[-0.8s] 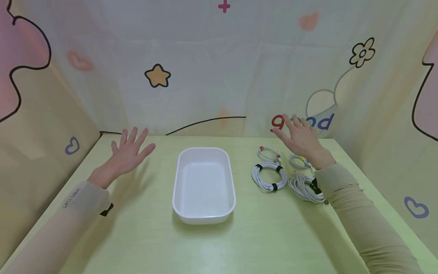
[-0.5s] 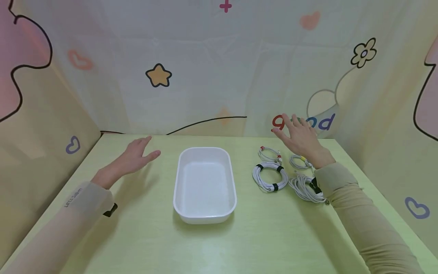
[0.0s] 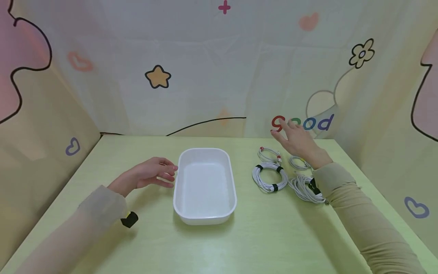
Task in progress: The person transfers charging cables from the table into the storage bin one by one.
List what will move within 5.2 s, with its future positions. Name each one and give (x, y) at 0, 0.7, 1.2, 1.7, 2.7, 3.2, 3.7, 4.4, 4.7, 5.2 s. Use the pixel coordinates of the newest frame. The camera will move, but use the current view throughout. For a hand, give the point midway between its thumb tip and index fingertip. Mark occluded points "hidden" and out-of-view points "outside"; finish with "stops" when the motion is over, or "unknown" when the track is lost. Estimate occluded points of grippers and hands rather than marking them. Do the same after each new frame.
white coiled cable with black straps: (270, 177) (270, 177) (270, 177) (271, 176) (270, 175) (268, 173) (265, 168) (257, 160) (252, 158) (240, 156)
right hand: (274, 128) (278, 157) (278, 170) (278, 170) (276, 167) (275, 165) (271, 161) (263, 153) (259, 152) (248, 150)

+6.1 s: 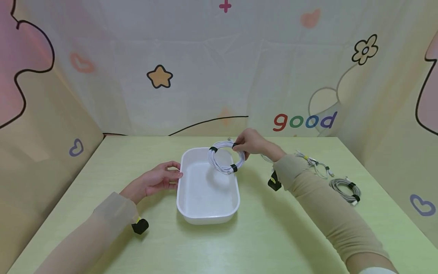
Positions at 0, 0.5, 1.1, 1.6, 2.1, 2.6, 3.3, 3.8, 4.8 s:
white coiled cable with black straps: (227, 157) (218, 160) (209, 164) (205, 168) (203, 171) (203, 174) (203, 177) stops
right hand: (235, 150) (227, 151) (220, 154) (215, 159) (213, 160) (213, 162) (224, 144) (269, 140) (280, 154)

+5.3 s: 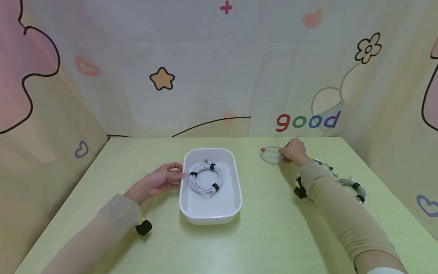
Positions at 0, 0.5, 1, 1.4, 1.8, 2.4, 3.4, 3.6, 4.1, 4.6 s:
small white cable with red ties: (272, 154) (270, 152) (264, 151) (258, 150) (250, 150) (237, 150) (213, 157) (211, 160) (207, 169) (207, 174)
right hand: (280, 152) (277, 150) (272, 148) (265, 147) (258, 146) (245, 147) (223, 153) (221, 155) (217, 160) (215, 161)

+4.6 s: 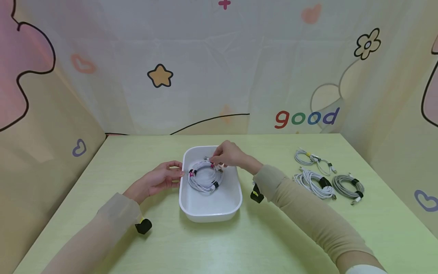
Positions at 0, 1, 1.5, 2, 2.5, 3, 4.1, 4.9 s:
small white cable with yellow tie: (305, 158) (305, 158) (305, 158) (304, 160) (303, 161) (302, 160) (296, 155) (284, 153)
right hand: (215, 158) (285, 140) (301, 148) (302, 153) (302, 153) (303, 152) (299, 149) (286, 149)

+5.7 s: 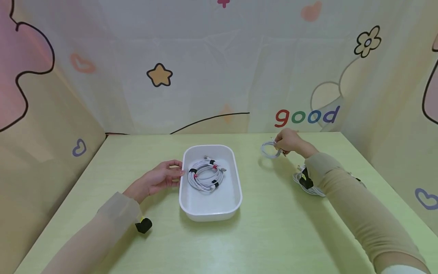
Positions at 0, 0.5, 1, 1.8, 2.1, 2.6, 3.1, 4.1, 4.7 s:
small white cable with yellow tie: (271, 150) (263, 149) (256, 148) (246, 147) (242, 147) (234, 147) (225, 148) (206, 154) (201, 155)
right hand: (273, 146) (266, 145) (259, 144) (250, 144) (246, 144) (239, 144) (230, 145) (213, 149) (208, 150)

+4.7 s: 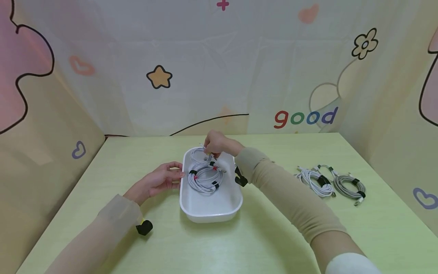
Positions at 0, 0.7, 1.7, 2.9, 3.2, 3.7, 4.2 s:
small white cable with yellow tie: (201, 157) (199, 166) stops
right hand: (208, 151) (211, 151) (245, 142) (293, 152) (303, 162) (310, 169) (312, 176)

